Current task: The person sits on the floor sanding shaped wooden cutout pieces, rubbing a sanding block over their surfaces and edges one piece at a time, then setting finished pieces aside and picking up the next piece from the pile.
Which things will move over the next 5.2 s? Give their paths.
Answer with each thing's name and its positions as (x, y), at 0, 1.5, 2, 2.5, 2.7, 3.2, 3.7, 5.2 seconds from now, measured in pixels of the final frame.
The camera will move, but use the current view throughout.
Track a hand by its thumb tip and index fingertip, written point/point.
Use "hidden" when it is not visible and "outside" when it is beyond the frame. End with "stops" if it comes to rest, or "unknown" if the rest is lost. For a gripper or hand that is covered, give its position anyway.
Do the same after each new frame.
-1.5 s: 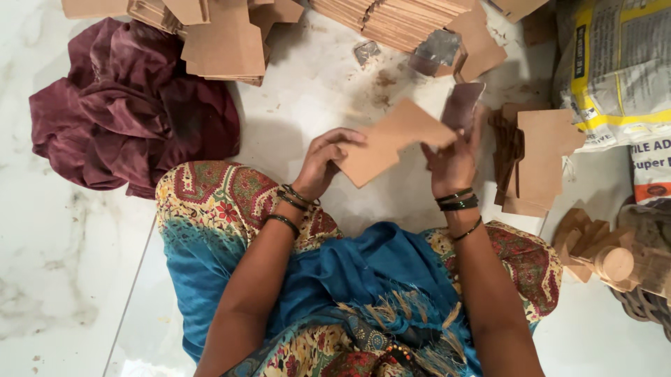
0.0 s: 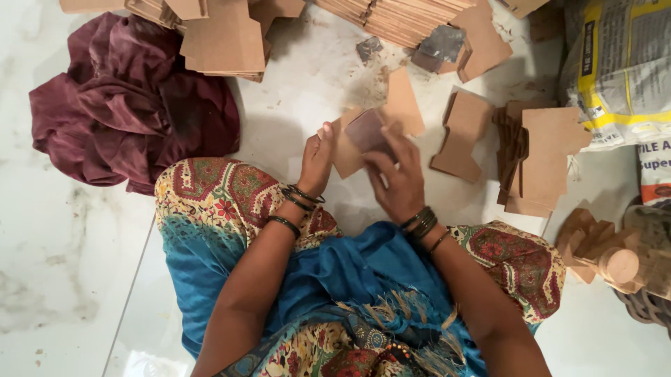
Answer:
purple sandpaper piece: (368, 132) (421, 121) (407, 126) (406, 134) (439, 120) (451, 114) (460, 103) (528, 90)
notched wooden cutout: (390, 113) (379, 123) (370, 120) (376, 111) (380, 115) (397, 128) (396, 138) (466, 141)
left hand: (324, 124)/(334, 146) (362, 145)/(374, 131) (364, 153)/(383, 140) (375, 164)/(392, 152) (373, 164)/(389, 151) (384, 172)/(400, 166) (362, 155)/(373, 147) (382, 81)/(382, 68)
right hand: (369, 166)/(369, 152) (441, 137)/(439, 121) (429, 141)/(437, 125) (429, 145)/(431, 132) (458, 126)/(462, 113) (469, 120)/(474, 106) (485, 113)/(489, 104) (545, 109)/(554, 101)

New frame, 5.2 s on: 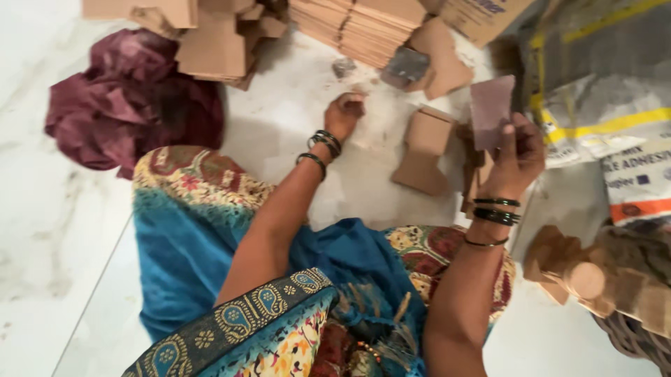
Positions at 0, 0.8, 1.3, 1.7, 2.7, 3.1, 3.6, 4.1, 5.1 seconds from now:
purple sandpaper piece: (492, 110) (506, 115) (499, 110) (500, 109) (481, 111) (486, 118) (395, 129) (373, 151) (365, 160)
notched wooden cutout: (442, 59) (442, 59) (442, 59) (442, 59) (437, 43) (423, 68) (330, 134) (334, 140) (341, 125)
worn grey sandpaper square: (406, 67) (406, 67) (406, 68) (379, 92) stops
left hand: (366, 104)/(366, 92) (371, 118)/(377, 110) (407, 85)/(409, 72) (413, 97)/(414, 93) (428, 73)/(442, 45) (379, 111)/(407, 79) (317, 166)/(327, 156) (335, 169)/(333, 128) (324, 134)/(335, 131)
right hand: (508, 127)/(516, 120) (520, 133)/(530, 124) (516, 130)/(523, 121) (518, 130)/(524, 122) (498, 131)/(501, 123) (508, 133)/(510, 128) (417, 136)/(418, 130) (389, 146)/(390, 131) (350, 167)/(369, 145)

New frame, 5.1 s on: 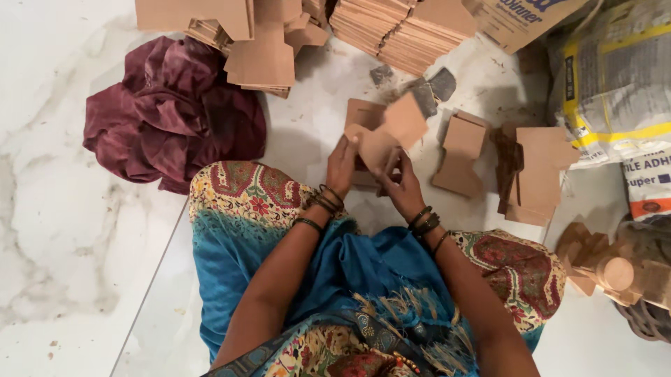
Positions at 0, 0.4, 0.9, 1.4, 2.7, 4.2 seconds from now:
purple sandpaper piece: (392, 162) (436, 140) (415, 136) (420, 134) (346, 194) (415, 135)
notched wooden cutout: (388, 133) (380, 131) (382, 163) (384, 164) (366, 150) (384, 186)
left hand: (353, 137)/(361, 134) (335, 136)/(347, 131) (358, 146)/(372, 140) (355, 146)/(373, 142) (336, 138)/(375, 138) (381, 192)/(399, 160)
right hand: (379, 170)/(395, 147) (415, 154)/(448, 124) (411, 151)/(422, 125) (414, 148)/(433, 122) (348, 218)/(355, 179) (411, 149)/(425, 124)

